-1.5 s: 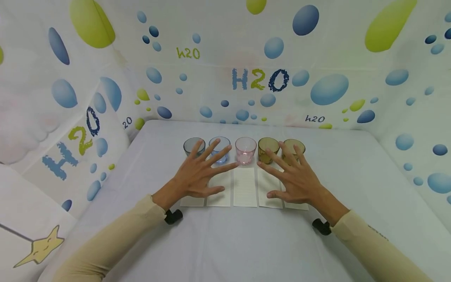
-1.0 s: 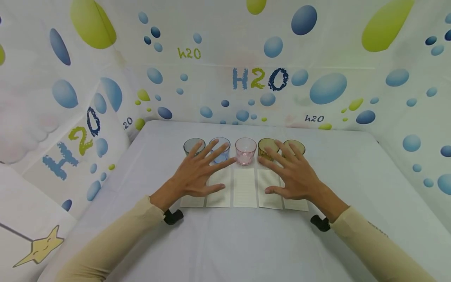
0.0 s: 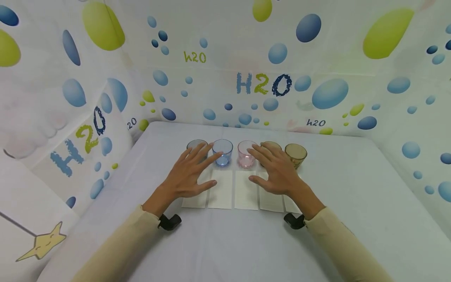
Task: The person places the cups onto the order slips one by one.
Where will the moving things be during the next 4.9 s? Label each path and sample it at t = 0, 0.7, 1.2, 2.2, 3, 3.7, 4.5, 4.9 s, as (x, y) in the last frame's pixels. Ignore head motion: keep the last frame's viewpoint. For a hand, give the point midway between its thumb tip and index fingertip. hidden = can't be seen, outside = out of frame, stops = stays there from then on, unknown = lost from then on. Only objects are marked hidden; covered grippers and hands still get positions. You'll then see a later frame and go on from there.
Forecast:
left hand: (210, 168) (200, 162) (194, 160) (189, 155) (187, 150) (184, 146) (178, 141) (176, 140)
right hand: (240, 164) (228, 161) (220, 161) (205, 152) (196, 150) (191, 148) (189, 147) (187, 147)

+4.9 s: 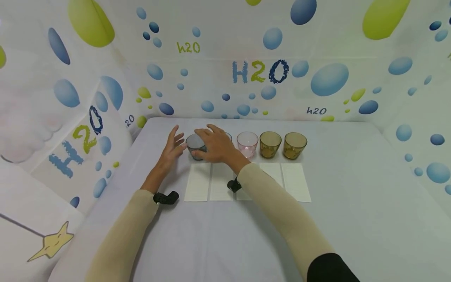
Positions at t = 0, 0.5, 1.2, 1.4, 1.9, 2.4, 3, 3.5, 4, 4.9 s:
gray glass cup: (197, 146) (197, 146) (197, 146) (197, 147) (197, 147) (197, 145) (196, 144) (195, 145) (194, 148) (195, 157)
right hand: (186, 142) (185, 141) (186, 142) (186, 142) (186, 142) (186, 140) (186, 139) (185, 140) (183, 144) (185, 153)

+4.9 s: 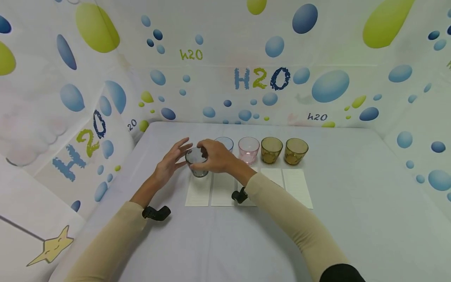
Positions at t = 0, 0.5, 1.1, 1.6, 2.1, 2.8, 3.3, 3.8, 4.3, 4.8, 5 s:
gray glass cup: (197, 161) (198, 166) (197, 171) stops
right hand: (186, 157) (186, 163) (185, 169) (185, 171) (186, 172) (186, 173) (186, 171) (187, 167) (192, 164) (194, 160) (195, 159)

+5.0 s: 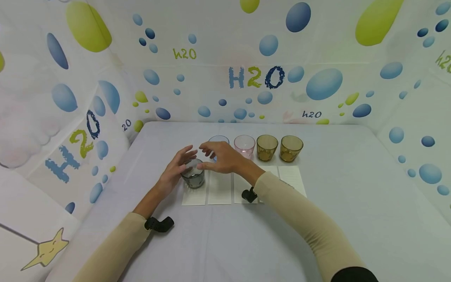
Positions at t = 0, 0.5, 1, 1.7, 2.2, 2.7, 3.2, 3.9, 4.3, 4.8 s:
left hand: (181, 155) (185, 159) (190, 164) (191, 167) stops
right hand: (191, 158) (193, 153) (194, 150) (194, 148) (195, 146) (197, 145) (199, 143) (203, 141) stops

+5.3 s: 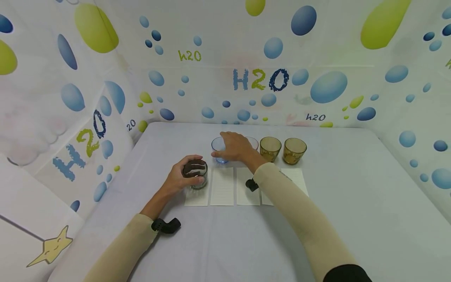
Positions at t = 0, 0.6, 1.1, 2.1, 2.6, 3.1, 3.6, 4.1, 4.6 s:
blue glass cup: (222, 150) (222, 150) (222, 150) (222, 148) (222, 146) (222, 144) (221, 141) stops

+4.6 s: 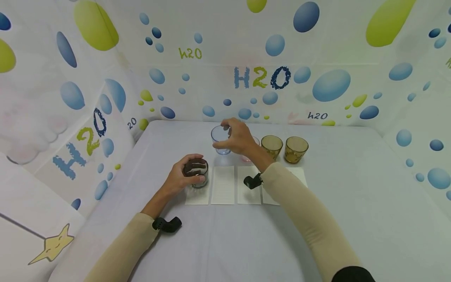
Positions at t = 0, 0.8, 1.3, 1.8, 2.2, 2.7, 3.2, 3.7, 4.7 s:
blue glass cup: (222, 139) (222, 144) (222, 149) (221, 157) (221, 160) (220, 165) (221, 169) (222, 172) (223, 173)
right hand: (209, 135) (209, 140) (208, 146) (208, 152) (208, 157) (207, 162) (207, 166) (207, 169) (210, 171)

